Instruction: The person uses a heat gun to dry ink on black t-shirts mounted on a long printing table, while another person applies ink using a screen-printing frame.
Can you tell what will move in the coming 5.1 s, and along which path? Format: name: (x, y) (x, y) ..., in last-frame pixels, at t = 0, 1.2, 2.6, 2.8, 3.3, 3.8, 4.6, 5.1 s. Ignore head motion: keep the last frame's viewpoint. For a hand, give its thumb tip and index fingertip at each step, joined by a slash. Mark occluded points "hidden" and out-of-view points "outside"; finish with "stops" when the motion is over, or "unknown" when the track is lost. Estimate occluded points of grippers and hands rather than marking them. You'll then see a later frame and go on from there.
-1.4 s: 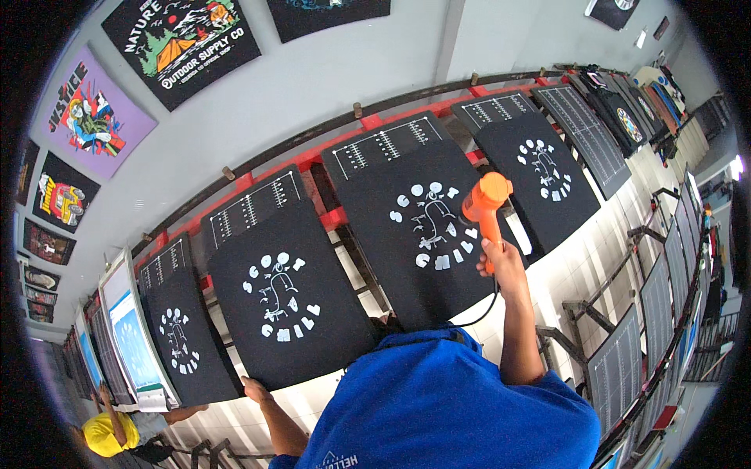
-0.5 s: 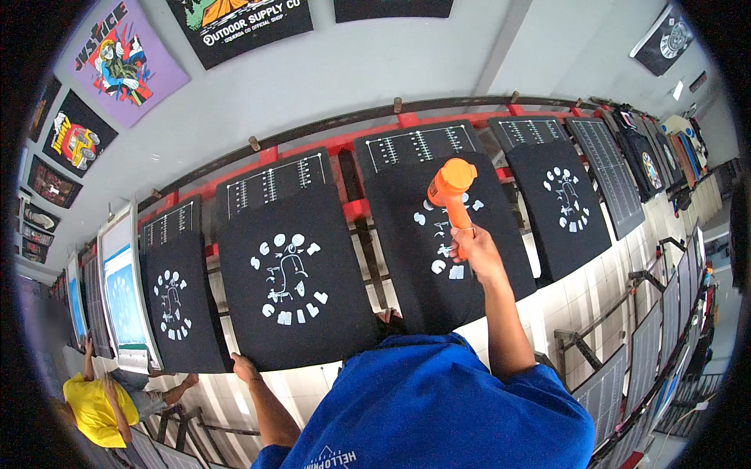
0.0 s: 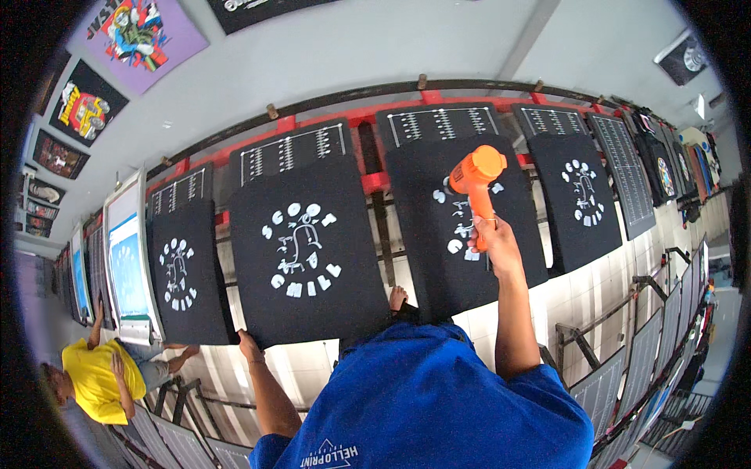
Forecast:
orange heat gun: (476, 176) (309, 198) (312, 209) (312, 208) (301, 209) (296, 202) (297, 193) (290, 192)
left hand: (237, 330)/(251, 333) (230, 375)/(235, 382) (232, 378)/(228, 369) (257, 467)/(254, 465) outside (178, 423)/(183, 411) (91, 427)/(99, 427) outside
right hand: (474, 218)/(472, 223) (314, 240)/(327, 248) (319, 250)/(327, 258) (321, 249)/(330, 256) (310, 247)/(321, 248) (306, 244)/(314, 249) (302, 233)/(312, 238) (302, 232)/(313, 237)

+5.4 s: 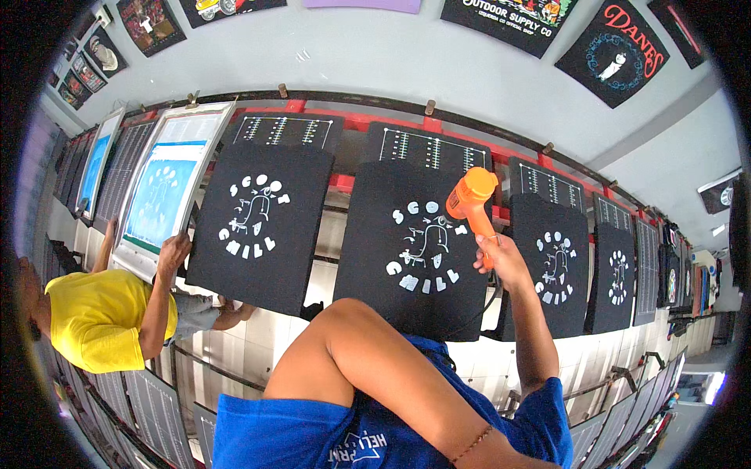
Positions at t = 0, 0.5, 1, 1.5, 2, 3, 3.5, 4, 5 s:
orange heat gun: (472, 197) (465, 192) (460, 192) (457, 187) (459, 194) (443, 207) (440, 196) (439, 202) (440, 202)
left hand: outside (344, 268)/(343, 266) (299, 278)/(298, 284) (301, 277)/(299, 284) (329, 388)/(326, 394) (292, 373)/(297, 378) (226, 320)/(239, 330) (232, 287)/(246, 304) (235, 283)/(250, 300)
right hand: (478, 238)/(477, 245) (471, 231)/(469, 239) (466, 231)/(464, 237) (461, 228)/(459, 234) (465, 231)/(462, 238) (447, 244)/(446, 248) (440, 234)/(437, 237) (439, 240)/(436, 246) (436, 240)/(434, 246)

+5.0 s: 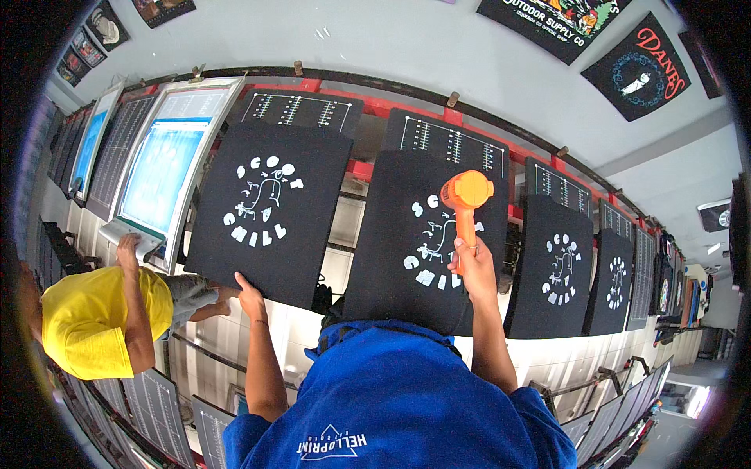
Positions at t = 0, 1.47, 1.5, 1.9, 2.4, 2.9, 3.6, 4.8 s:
orange heat gun: (465, 199) (448, 206) (449, 206) (455, 210) (489, 213) (490, 210) (486, 212) (493, 222)
right hand: (460, 239)/(455, 244) (451, 249)/(447, 256) (450, 250)/(446, 257) (458, 252)/(453, 257) (487, 248)/(479, 256) (487, 248)/(479, 255) (485, 251)/(479, 258) (492, 260)/(485, 269)

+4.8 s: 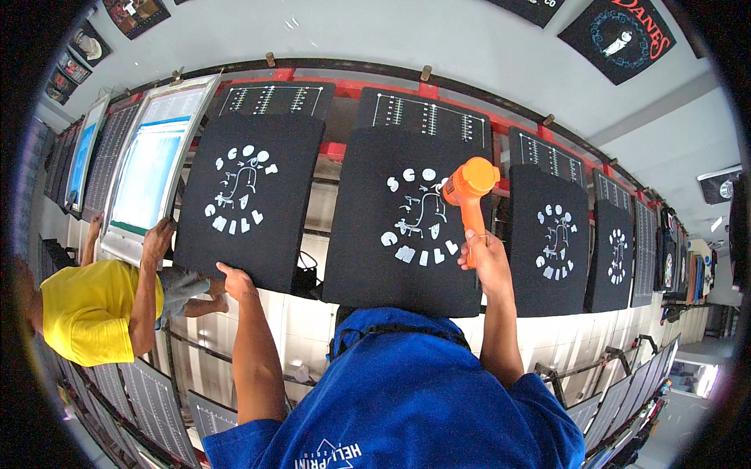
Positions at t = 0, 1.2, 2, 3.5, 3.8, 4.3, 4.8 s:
orange heat gun: (469, 189) (475, 210) (456, 180) (436, 189) (424, 191) (452, 179) (447, 195)
right hand: (472, 230)/(466, 240) (480, 253)/(475, 261) (462, 221)/(458, 229) (446, 233)/(442, 240) (437, 238)/(435, 243) (458, 222)/(455, 233) (456, 241)/(451, 247)

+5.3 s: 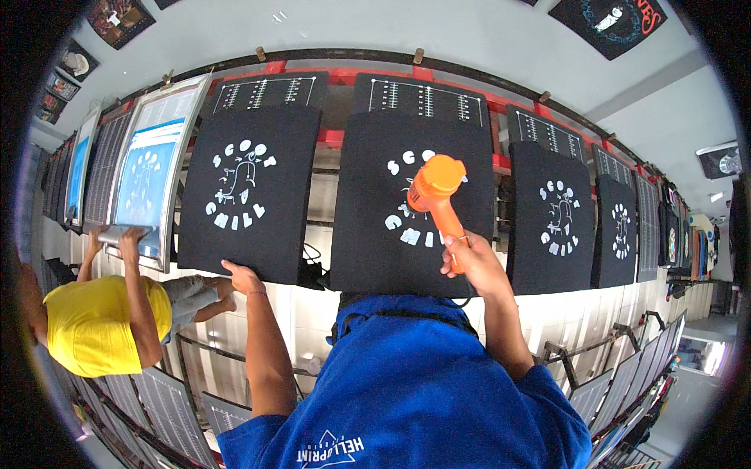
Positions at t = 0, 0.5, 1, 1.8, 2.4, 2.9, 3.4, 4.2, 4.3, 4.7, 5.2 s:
orange heat gun: (435, 190) (419, 189) (426, 193) (445, 198) (462, 194) (465, 192) (468, 199) (480, 209) (481, 212) (490, 223) (482, 222)
right hand: (448, 237)/(443, 244) (433, 236)/(430, 243) (437, 240)/(434, 247) (452, 245)/(447, 252) (467, 238)/(462, 246) (467, 236)/(462, 243) (471, 245)/(465, 254) (485, 254)/(479, 262) (486, 257)/(479, 264) (494, 267)/(487, 276) unknown

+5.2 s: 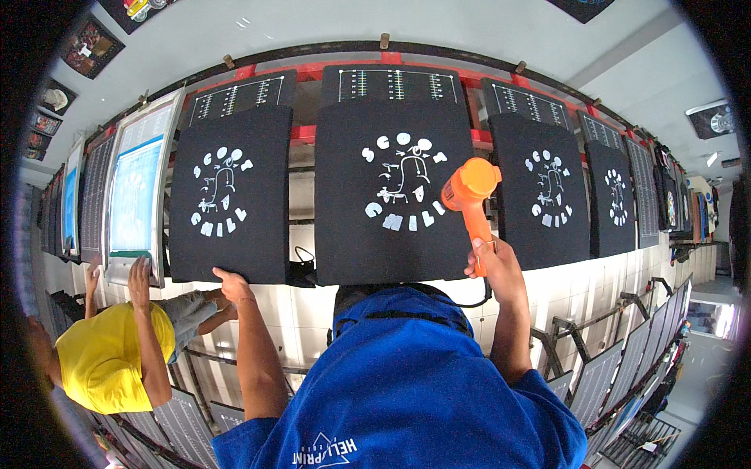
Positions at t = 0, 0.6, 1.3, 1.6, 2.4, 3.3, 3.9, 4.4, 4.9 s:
orange heat gun: (462, 199) (451, 199) (461, 207) (456, 213) (436, 208) (407, 203) (401, 209) (403, 205) (414, 212)
left hand: (213, 269)/(233, 277) (213, 270)/(232, 276) (214, 271)/(238, 271) (196, 268)/(220, 260) stops

